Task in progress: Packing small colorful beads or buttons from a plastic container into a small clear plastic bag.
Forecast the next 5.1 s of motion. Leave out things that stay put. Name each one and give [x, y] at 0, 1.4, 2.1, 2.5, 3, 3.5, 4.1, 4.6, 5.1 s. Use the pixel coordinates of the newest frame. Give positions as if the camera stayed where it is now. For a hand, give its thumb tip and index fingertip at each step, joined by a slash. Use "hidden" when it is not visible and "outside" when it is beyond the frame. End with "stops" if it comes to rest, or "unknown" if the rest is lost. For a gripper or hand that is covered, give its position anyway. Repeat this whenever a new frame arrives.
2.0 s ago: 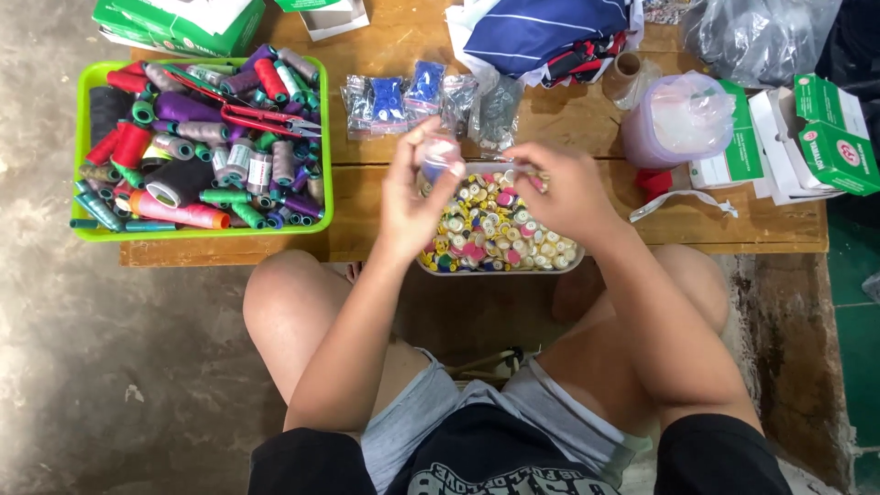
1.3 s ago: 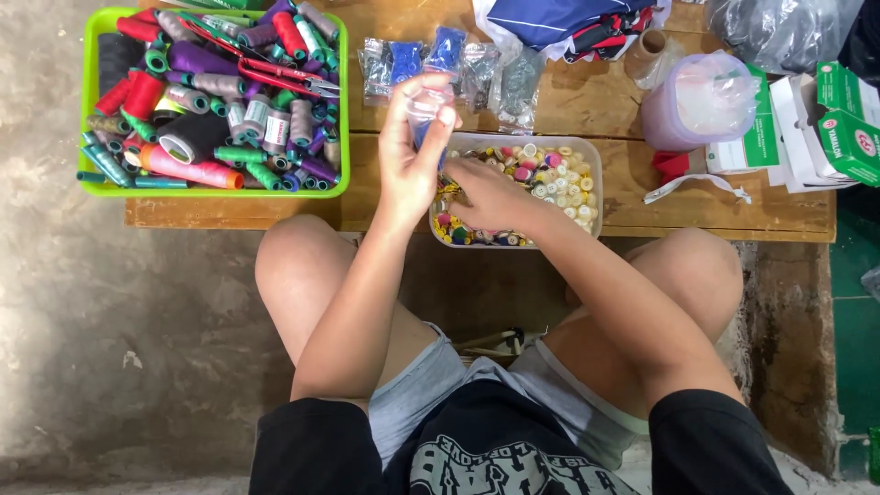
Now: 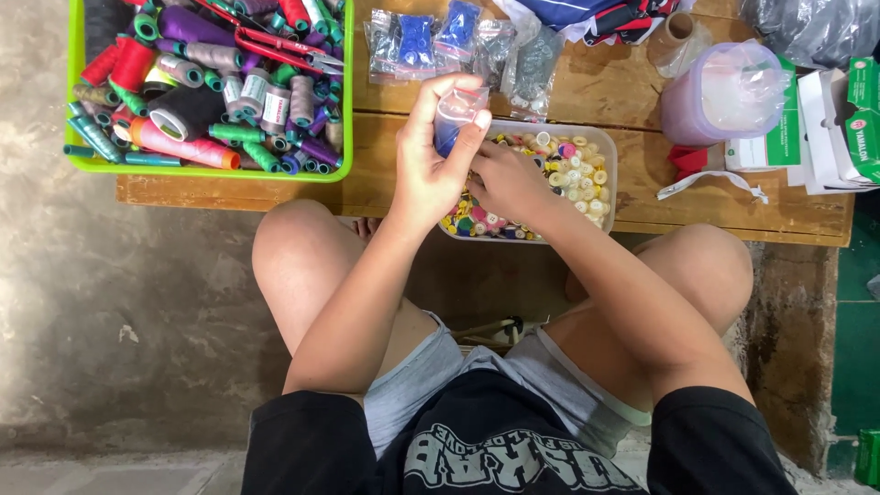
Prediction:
small clear zip bag of blue buttons: [457, 120] [470, 126] [474, 123] [486, 130] [474, 123] [476, 125] [482, 128] [478, 126] [474, 125]
left hand: [484, 116]/[477, 87] [494, 122]/[487, 96] [492, 120]/[482, 96] [507, 129]/[497, 92] [492, 120]/[485, 87] [493, 121]/[483, 88] [496, 124]/[489, 83] [490, 125]/[490, 85] [485, 125]/[485, 84]
right hand: [473, 178]/[461, 161] [494, 181]/[496, 189] [514, 112]/[508, 112] [528, 119]/[522, 66] [495, 186]/[483, 189] [502, 151]/[500, 168] [536, 113]/[517, 84] [480, 189]/[487, 191] [479, 184]/[479, 187]

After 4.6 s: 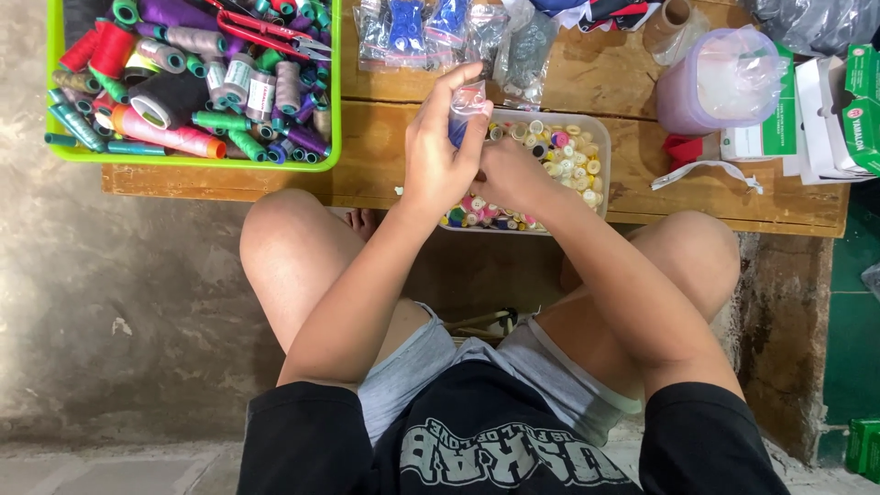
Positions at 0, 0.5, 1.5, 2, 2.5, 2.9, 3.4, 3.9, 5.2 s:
small clear zip bag of blue buttons: [466, 113] [462, 112] [469, 113] [499, 138] [500, 134] [466, 108] [465, 112] [474, 117] [479, 118]
small blue button: hidden hidden hidden [544, 104] [504, 120] hidden hidden hidden hidden
left hand: [479, 111]/[478, 70] [474, 111]/[473, 69] [481, 113]/[482, 72] [513, 140]/[501, 85] [520, 138]/[502, 76] [489, 103]/[453, 46] [489, 108]/[459, 48] [495, 112]/[473, 59] [500, 114]/[484, 65]
right hand: [471, 179]/[478, 181] [470, 174]/[470, 177] [524, 141]/[519, 141] [551, 98]/[538, 96] [522, 120]/[493, 92] [518, 142]/[506, 148] [528, 176]/[536, 186] [510, 161]/[499, 161] [526, 163]/[522, 166]

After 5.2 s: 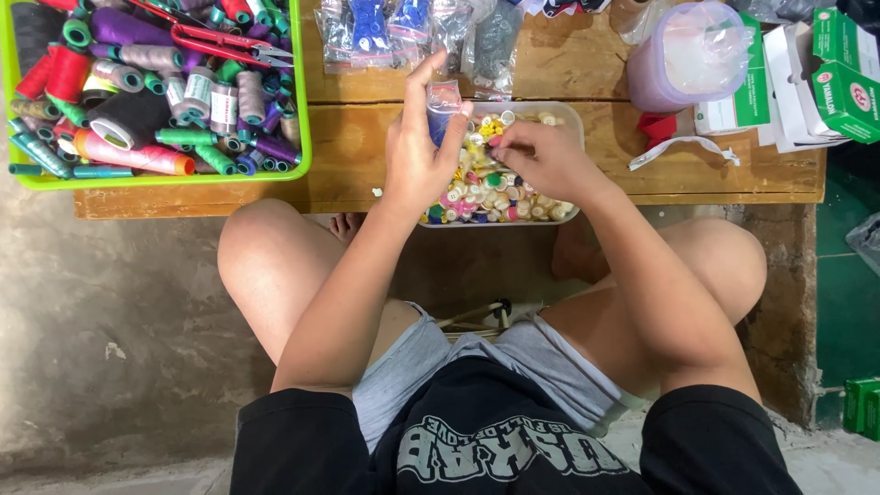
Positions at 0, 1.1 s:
right hand: [500, 153]/[497, 156] [526, 146]/[523, 160]

